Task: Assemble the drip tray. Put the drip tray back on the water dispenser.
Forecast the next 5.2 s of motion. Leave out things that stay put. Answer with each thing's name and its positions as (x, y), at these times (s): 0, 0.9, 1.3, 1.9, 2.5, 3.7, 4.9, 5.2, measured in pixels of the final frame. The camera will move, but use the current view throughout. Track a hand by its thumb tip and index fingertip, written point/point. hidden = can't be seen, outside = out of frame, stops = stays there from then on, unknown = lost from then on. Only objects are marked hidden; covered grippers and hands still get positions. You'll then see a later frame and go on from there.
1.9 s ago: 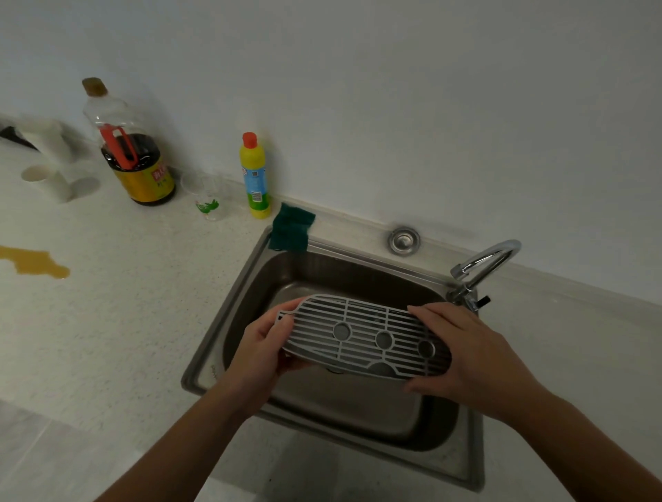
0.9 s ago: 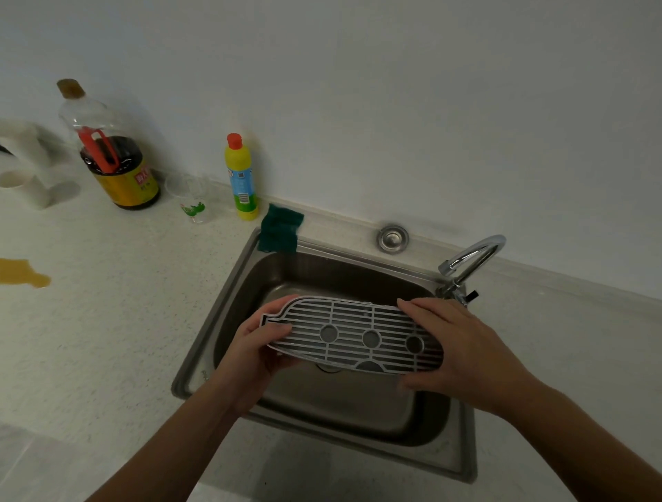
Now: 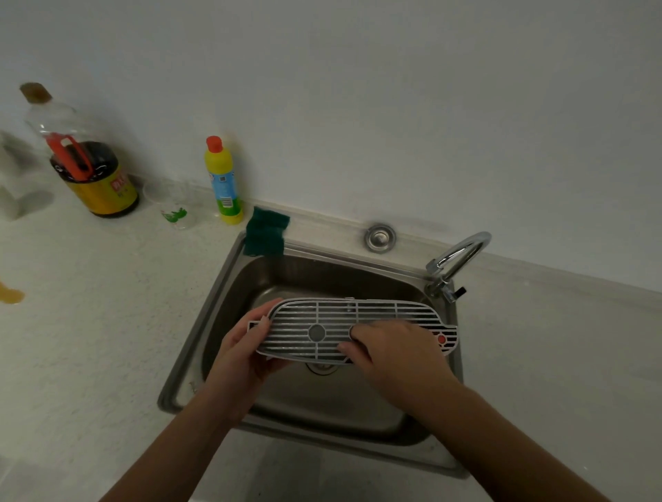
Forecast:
gray slotted drip tray: (352, 331) (339, 321) (326, 332) (289, 364) outside outside outside outside
left hand: (273, 321)/(286, 305) (262, 324)/(274, 302) (257, 334)/(262, 310) (203, 371)/(215, 367) outside unknown
right hand: (338, 340)/(351, 347) (410, 309)/(424, 282) (404, 325)/(392, 328) (370, 353)/(358, 353) (166, 463)/(152, 479) outside outside outside

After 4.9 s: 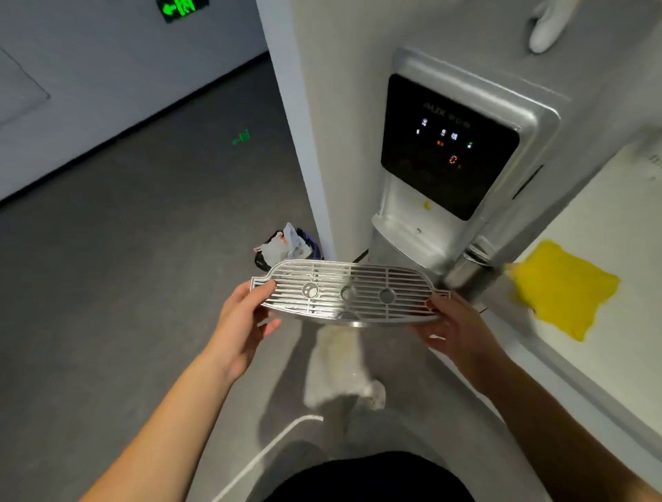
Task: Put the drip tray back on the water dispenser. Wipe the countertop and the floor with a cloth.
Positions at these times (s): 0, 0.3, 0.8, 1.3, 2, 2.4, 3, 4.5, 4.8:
gray slotted drip tray: (349, 293) (366, 240) (387, 226) (406, 240) (410, 236) (411, 237) (411, 232) (430, 246) (430, 246)
yellow cloth: (564, 287) (564, 287) (564, 287) (564, 287) (564, 287) (564, 287) (564, 287) outside outside
left hand: (275, 283)/(273, 281) (307, 220)/(308, 222) (346, 196)/(348, 199) (372, 214)/(374, 217) (376, 212)/(378, 216) (378, 211)/(377, 216) (381, 210)/(376, 213) outside outside
right hand: (431, 298)/(420, 298) (435, 257)/(429, 262) (433, 254)/(429, 256) (440, 265)/(439, 269) (445, 260)/(439, 261) (446, 259)/(441, 261) (451, 257)/(444, 260) outside outside

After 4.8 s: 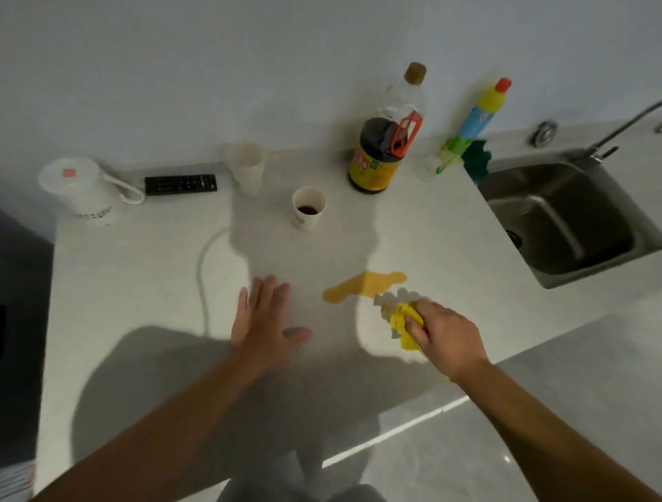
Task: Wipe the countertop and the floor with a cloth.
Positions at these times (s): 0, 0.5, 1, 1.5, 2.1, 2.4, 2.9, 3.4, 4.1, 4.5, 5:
yellow cloth: (409, 325) (429, 292) (397, 263) (384, 285) (383, 329) (385, 332) (359, 282) (363, 317) (370, 365) (334, 372) (319, 275)
left hand: (307, 330)/(285, 288) (308, 328)/(285, 284) (310, 328)/(286, 281) (311, 325)/(283, 282) (308, 325)/(284, 287) (289, 322)/(274, 292) (265, 340)/(246, 308) (265, 339)/(246, 302) (263, 342)/(246, 309) (252, 337)/(245, 309) (249, 335)/(246, 305)
right hand: (408, 321)/(419, 322) (424, 289)/(434, 286) (397, 280)/(391, 250) (371, 297)/(371, 266) (366, 349)/(364, 311) (363, 341)/(370, 311) (347, 300)/(338, 273) (337, 330)/(342, 297) (342, 384)/(350, 347) (305, 393)/(314, 351) (294, 289)/(298, 257)

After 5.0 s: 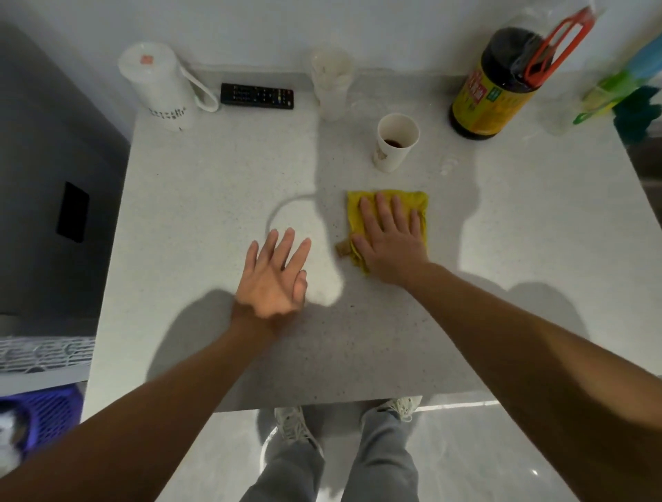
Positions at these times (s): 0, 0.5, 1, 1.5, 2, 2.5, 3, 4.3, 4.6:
yellow cloth: (387, 228) (414, 358) (290, 319) (304, 201) (363, 331) (247, 285) (300, 439) outside outside
left hand: (302, 272)/(304, 240) (294, 283)/(293, 256) (173, 329)/(165, 288) (173, 329)/(165, 290) (171, 329)/(163, 289) (155, 327)/(157, 299) (134, 446)/(151, 444) outside outside
right hand: (359, 233)/(370, 199) (380, 373)/(396, 326) (253, 343)/(265, 296) (267, 209)/(285, 177) (332, 353)/(342, 309) (206, 309)/(221, 262) (295, 435)/(307, 430) outside outside

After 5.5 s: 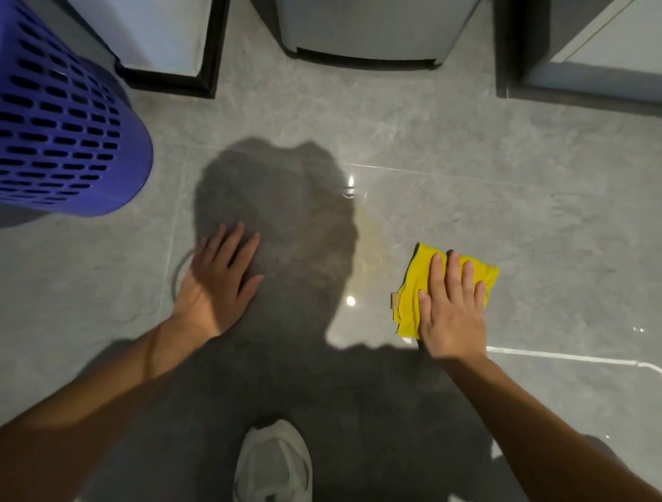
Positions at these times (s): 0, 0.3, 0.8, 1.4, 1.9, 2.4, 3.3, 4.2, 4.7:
yellow cloth: (443, 294) (385, 329) (379, 213) (356, 203) (341, 275) (282, 168) (347, 165) (460, 254) (345, 244)
left hand: (257, 271)/(250, 235) (246, 287)/(231, 245) (248, 288)/(233, 243) (235, 284)/(225, 250) (199, 333)/(189, 291) (205, 345)/(182, 285) (209, 336)/(194, 275) (237, 314)/(230, 230) (244, 306)/(232, 233)
right hand: (425, 292)/(441, 262) (360, 332)/(381, 299) (360, 220)/(363, 184) (320, 206)/(353, 178) (323, 298)/(322, 259) (249, 181)/(258, 145) (312, 172)/(332, 137) (422, 255)/(449, 225) (314, 258)/(325, 219)

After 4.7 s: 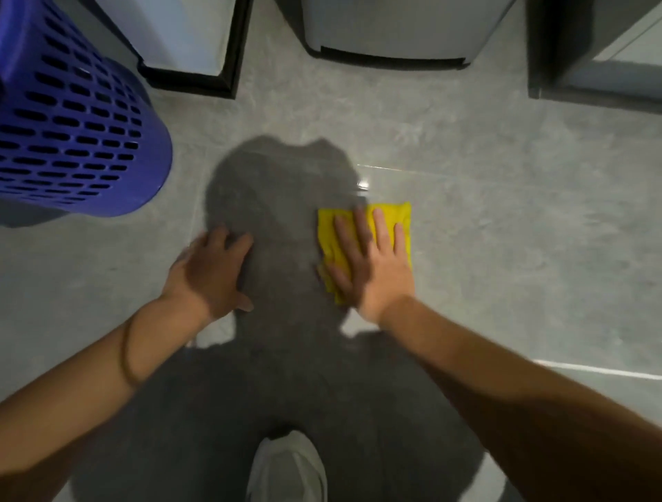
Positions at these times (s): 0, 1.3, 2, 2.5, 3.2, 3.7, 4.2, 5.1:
yellow cloth: (365, 249) (524, 319) (401, 285) (432, 388) (234, 270) (500, 250) (410, 305) (463, 339)
left hand: (260, 312)/(248, 236) (319, 298)/(328, 223) (298, 282)/(297, 219) (280, 337)/(267, 287) (163, 386)/(149, 348) (316, 329)/(322, 259) (334, 285)/(336, 220) (344, 304)/(347, 252)
right hand: (332, 264)/(344, 223) (477, 321)/(505, 287) (373, 303)/(378, 262) (385, 393)/(418, 353) (211, 307)/(204, 267) (457, 255)/(485, 221) (380, 327)/(390, 280) (462, 314)/(462, 311)

